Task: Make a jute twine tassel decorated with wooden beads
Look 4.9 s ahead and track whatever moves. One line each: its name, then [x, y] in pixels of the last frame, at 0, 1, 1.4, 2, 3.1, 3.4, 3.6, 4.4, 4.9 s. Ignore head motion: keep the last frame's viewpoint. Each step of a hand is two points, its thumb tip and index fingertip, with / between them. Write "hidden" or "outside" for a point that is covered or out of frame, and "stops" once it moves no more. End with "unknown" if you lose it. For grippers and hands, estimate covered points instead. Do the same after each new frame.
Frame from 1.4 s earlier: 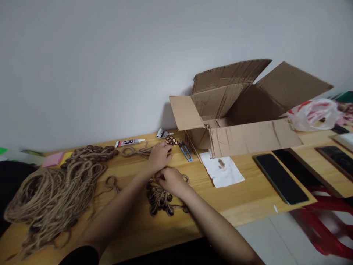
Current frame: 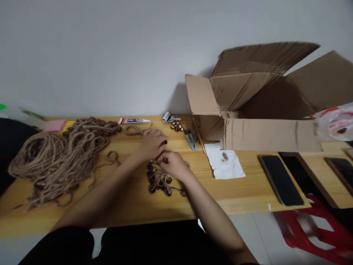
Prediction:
dark wooden bead: [165, 142] [157, 155] stops
left hand: [165, 144]/[169, 141] [157, 159]/[160, 152] [157, 158]/[157, 153] [157, 159]/[160, 154] stops
right hand: [162, 163]/[157, 164] [161, 157]/[163, 159] stops

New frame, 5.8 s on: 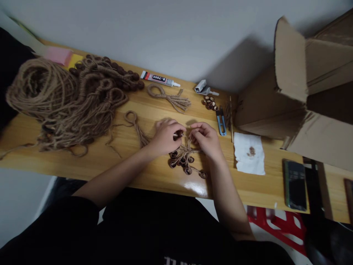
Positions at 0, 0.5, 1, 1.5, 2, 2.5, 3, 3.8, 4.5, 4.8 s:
left hand: [179, 138]/[185, 133] [180, 138]/[185, 133] [180, 138]/[185, 135] [181, 138]/[185, 135] [182, 139]/[185, 135] [185, 138]/[187, 139] [186, 138]/[186, 140] [182, 138]/[185, 138] [179, 137]/[186, 137] [185, 134]/[186, 135]
right hand: [194, 133]/[192, 127] [193, 131]/[191, 128] [193, 132]/[191, 128] [194, 132]/[192, 127] [190, 133]/[192, 128] [188, 133]/[191, 128] [188, 133]/[190, 129] [188, 135]/[190, 129] [187, 136]/[189, 130] [186, 137]/[188, 130]

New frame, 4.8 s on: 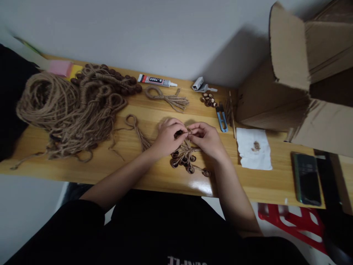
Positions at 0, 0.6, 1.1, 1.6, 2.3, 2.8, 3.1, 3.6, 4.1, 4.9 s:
left hand: [185, 133]/[187, 134] [184, 134]/[186, 134] [183, 135]/[186, 134] [183, 135]/[185, 134] [185, 133]/[186, 134] [183, 136]/[186, 135] [180, 138]/[183, 140] [183, 132]/[186, 133] [203, 101]/[203, 98] [205, 104]/[201, 102]
right hand: [186, 136]/[188, 129] [194, 138]/[189, 130] [190, 136]/[189, 132] [189, 135]/[188, 134] [187, 137]/[186, 136] [188, 135]/[188, 138] stops

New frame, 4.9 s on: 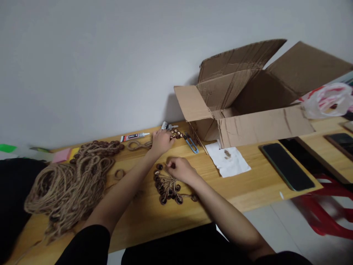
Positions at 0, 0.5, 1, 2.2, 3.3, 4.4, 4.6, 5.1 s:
dark wooden bead with pale end: hidden hidden hidden [166, 148] [166, 164] stops
left hand: [173, 138]/[171, 138] [172, 140]/[173, 138] [172, 139]/[173, 137] [166, 151]/[167, 149] [164, 167]/[167, 162] [166, 169]/[167, 165] stops

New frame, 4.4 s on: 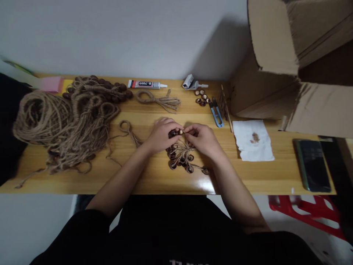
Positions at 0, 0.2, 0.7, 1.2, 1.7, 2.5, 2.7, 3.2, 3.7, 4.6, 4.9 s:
right hand: [185, 135]/[183, 135] [186, 136]/[184, 137] [184, 135]/[182, 135] [184, 136]/[181, 136] [185, 137]/[182, 135] [184, 139]/[182, 129] [187, 139]/[183, 129] [184, 136]/[181, 131] [192, 134]/[189, 130] [187, 134]/[186, 130] [187, 134]/[186, 130]

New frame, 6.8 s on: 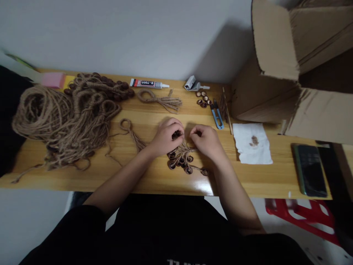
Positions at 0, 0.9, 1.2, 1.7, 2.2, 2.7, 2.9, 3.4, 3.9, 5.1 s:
dark wooden bead with pale end: hidden hidden hidden hidden hidden hidden hidden [195, 99] [196, 101] [193, 109]
left hand: [181, 135]/[182, 136] [183, 132]/[184, 134] [181, 128]/[183, 129] [194, 97]/[198, 96] [198, 96]/[198, 94] [197, 99]/[196, 96] [197, 99]/[196, 97] [195, 101]/[197, 98] [192, 103]/[198, 104] [194, 109]/[191, 110]
right hand: [194, 135]/[190, 138] [184, 137]/[183, 141] [185, 136]/[183, 139] [186, 136]/[181, 135] stops

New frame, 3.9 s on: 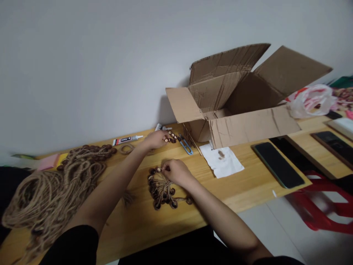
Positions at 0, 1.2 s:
left hand: [164, 142]/[169, 140] [165, 147]/[165, 148]

